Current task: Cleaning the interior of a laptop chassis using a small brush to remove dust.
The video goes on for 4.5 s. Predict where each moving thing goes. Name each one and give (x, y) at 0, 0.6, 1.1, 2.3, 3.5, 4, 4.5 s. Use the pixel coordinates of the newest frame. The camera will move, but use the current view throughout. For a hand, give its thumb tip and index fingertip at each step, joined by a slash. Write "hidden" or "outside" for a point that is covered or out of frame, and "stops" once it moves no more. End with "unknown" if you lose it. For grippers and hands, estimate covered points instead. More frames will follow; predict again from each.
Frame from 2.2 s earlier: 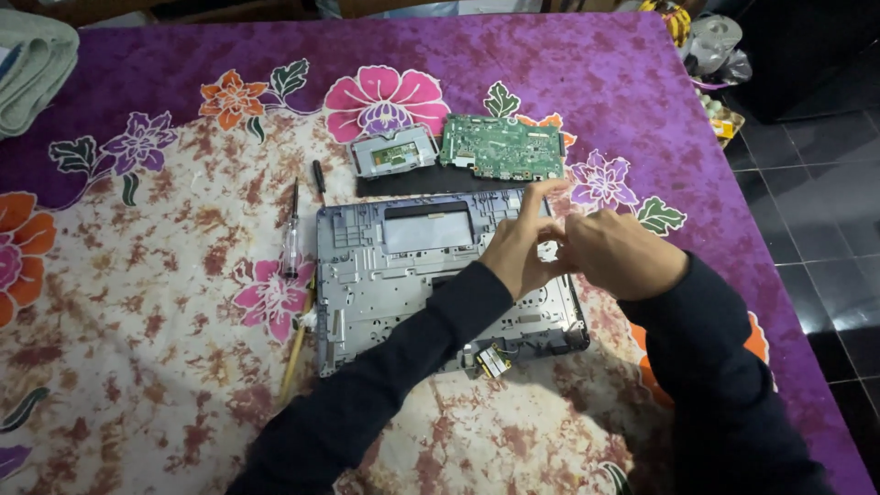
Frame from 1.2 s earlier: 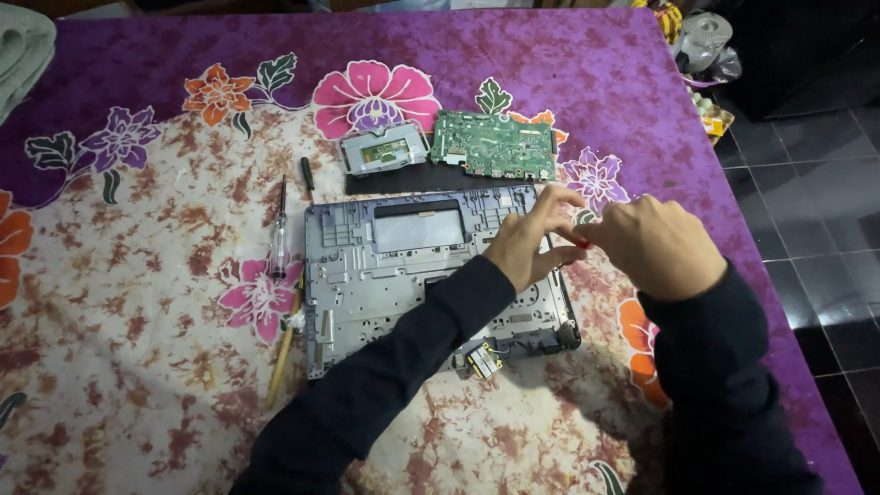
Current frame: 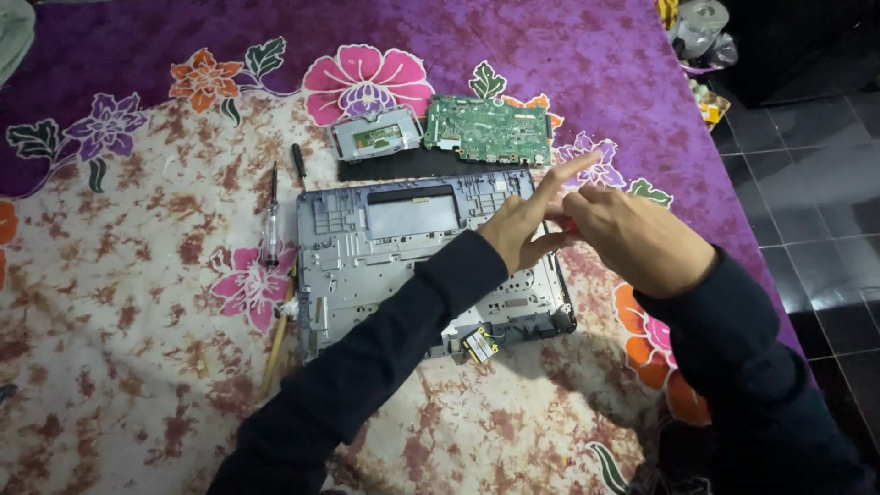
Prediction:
red-handled cutting pliers: (569, 226) (575, 231) (567, 233) hidden (499, 225) (459, 233) (456, 241)
left hand: (584, 242)/(597, 154) (584, 243)/(593, 168) (584, 251)/(585, 177) (575, 253)/(590, 197) (390, 277)/(396, 258) (377, 277)/(396, 254) (329, 313)/(345, 284)
right hand: (577, 238)/(579, 218) (579, 227)/(596, 231) (599, 237)/(579, 235) (590, 231)/(601, 237) (501, 234)/(489, 222) (456, 257)/(453, 238) (461, 259)/(448, 234)

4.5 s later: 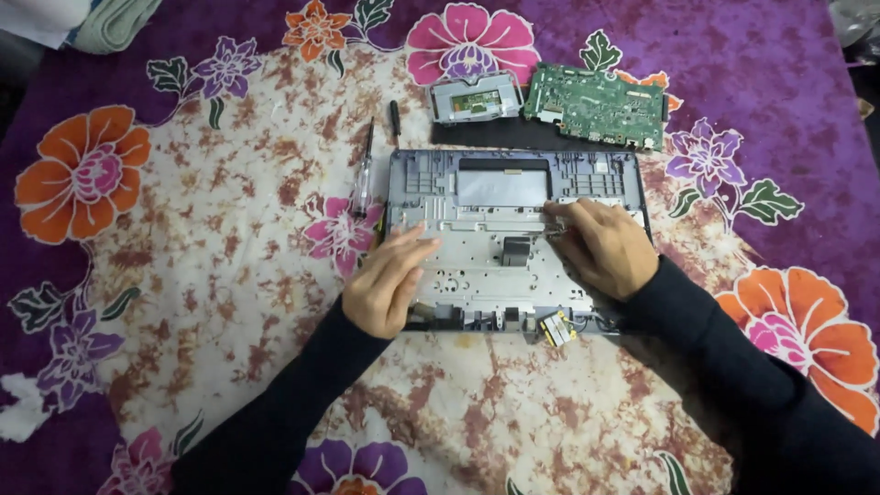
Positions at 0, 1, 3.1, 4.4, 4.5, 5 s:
small wooden-handled brush: (359, 287) (359, 287) (564, 273) (526, 212) (513, 225) (483, 162)
red-handled cutting pliers: (553, 214) (533, 210) (374, 233) (363, 235) (361, 244) (352, 239)
left hand: (422, 267)/(441, 241) (485, 296)/(458, 246) (377, 263)/(379, 234) (369, 229)/(321, 181) (366, 230)/(321, 183) (359, 232)/(336, 197)
right hand: (555, 235)/(546, 207) (528, 233)/(521, 204) (591, 292)/(561, 302) (511, 223)/(506, 225) (502, 225)/(499, 227) (462, 165)/(463, 180)

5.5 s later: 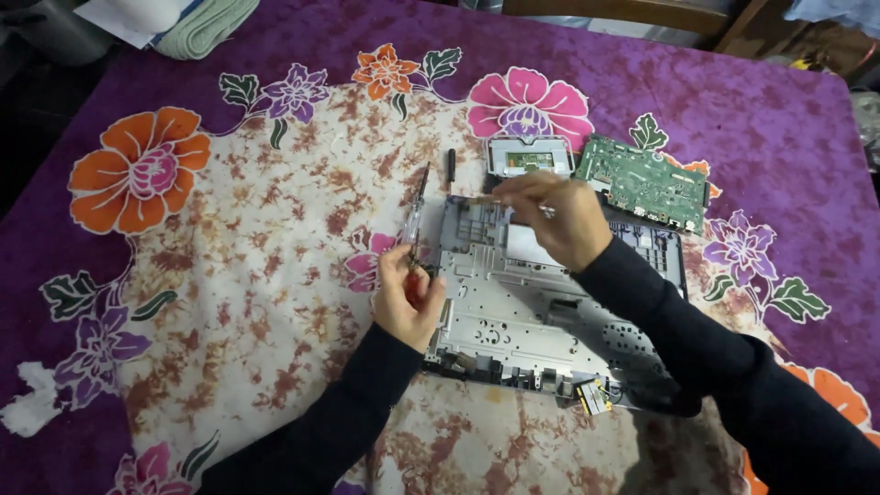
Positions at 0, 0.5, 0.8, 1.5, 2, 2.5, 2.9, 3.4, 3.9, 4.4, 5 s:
small wooden-handled brush: (516, 198) (512, 186) (504, 185) (533, 168) (554, 182) (547, 193) (577, 182) (625, 196) (667, 191) (672, 215) (679, 221)
left hand: (439, 278)/(414, 254) (436, 281)/(416, 252) (436, 280)/(416, 251) (438, 280)/(418, 253) (437, 280)/(417, 253) (437, 280)/(416, 252) (437, 279)/(416, 252) (438, 280)/(417, 253) (449, 285)/(439, 249) stops
right hand: (499, 203)/(499, 212) (483, 200)/(482, 208) (486, 192)/(484, 201) (501, 178)/(519, 194) (534, 185)/(540, 198) (526, 199)/(531, 210) (552, 185)/(564, 199) (600, 197)/(613, 215) (645, 193)/(643, 200) (661, 212)/(655, 225) (677, 217)/(671, 229)

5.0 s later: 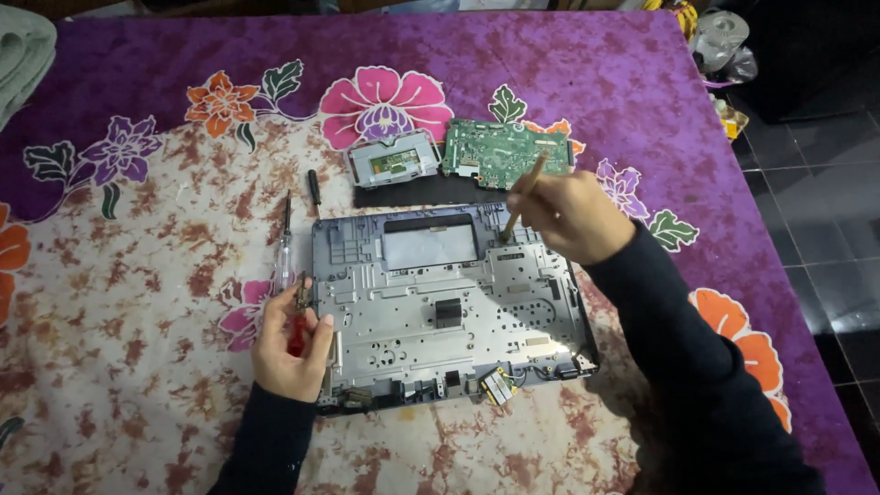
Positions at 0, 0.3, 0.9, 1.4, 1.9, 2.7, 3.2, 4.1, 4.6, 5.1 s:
small wooden-handled brush: (524, 197) (523, 204) (582, 193) (592, 184) (582, 176) (567, 186) (550, 195) (527, 189) (544, 194) (553, 187)
right hand: (520, 193)/(520, 205) (514, 206)/(522, 221) (569, 192)/(572, 209) (581, 187)/(582, 198) (574, 176)/(567, 182) (562, 184)/(554, 199) (542, 190)/(533, 203) (509, 190)/(505, 199) (532, 189)/(529, 203) (538, 201)/(544, 205)

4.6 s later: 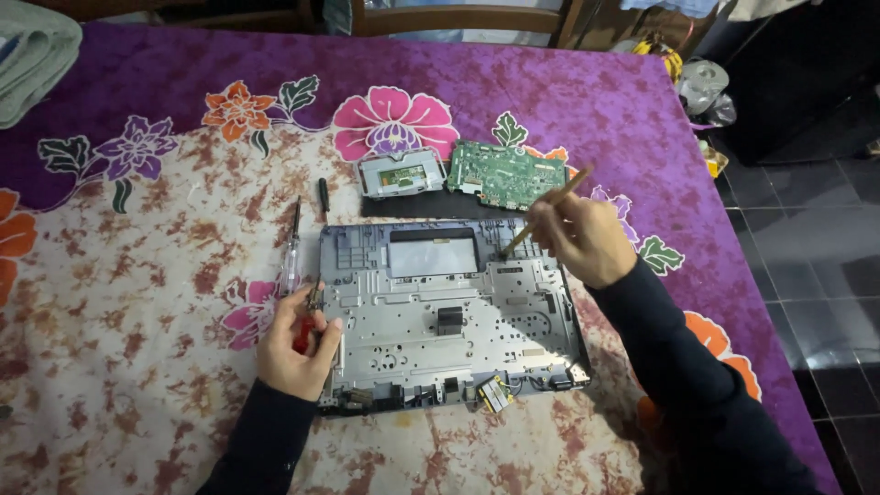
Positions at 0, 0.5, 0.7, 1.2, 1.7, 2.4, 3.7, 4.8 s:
small wooden-handled brush: (546, 212) (554, 206) (542, 224) (540, 237) (549, 247) (583, 233) (598, 256) (601, 279)
right hand: (535, 206)/(532, 219) (540, 218)/(545, 222) (530, 230)/(532, 234) (527, 239)/(530, 250) (538, 251)/(538, 257) (573, 242)/(580, 252) (578, 267)/(585, 282) (595, 286)/(586, 298)

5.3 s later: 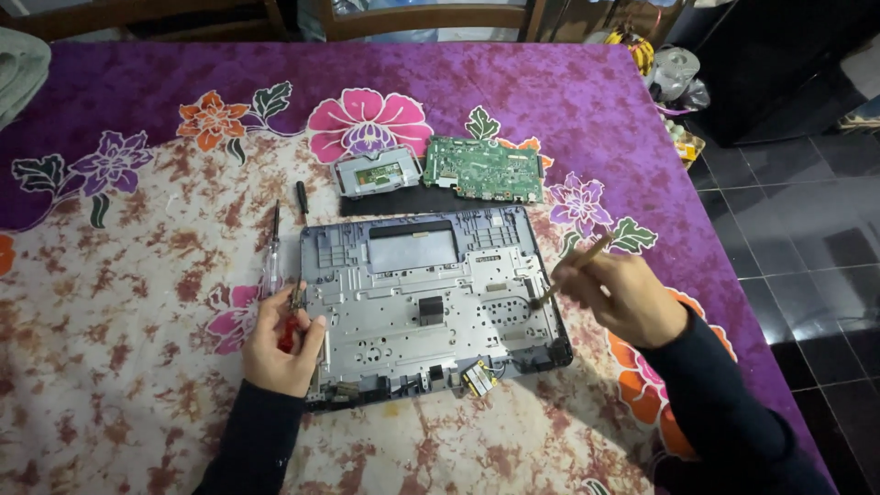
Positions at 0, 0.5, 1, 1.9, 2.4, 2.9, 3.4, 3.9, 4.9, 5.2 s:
small wooden-handled brush: (572, 268) (548, 283) (510, 292) (510, 333) (507, 334) (474, 335) (424, 324) (379, 340) (315, 391) (318, 374)
red-handled cutting pliers: (290, 326) (291, 326) (291, 327) (290, 327) (291, 328) (290, 326) (286, 309) (276, 314) (271, 320) (272, 321)
left hand: (321, 319)/(299, 289) (322, 321)/(301, 291) (321, 320)/(301, 289) (321, 321)/(302, 291) (320, 321)/(301, 290) (318, 319)/(299, 291) (277, 316)/(288, 289) (279, 320)/(269, 293) stops
right hand: (563, 280)/(557, 289) (525, 296)/(524, 303) (495, 293)/(496, 304) (493, 337)/(482, 342) (491, 343)/(480, 351) (470, 349)/(456, 332) (401, 337)/(401, 342) (360, 349)/(359, 357) (298, 405)/(301, 417) (316, 381)/(310, 393)

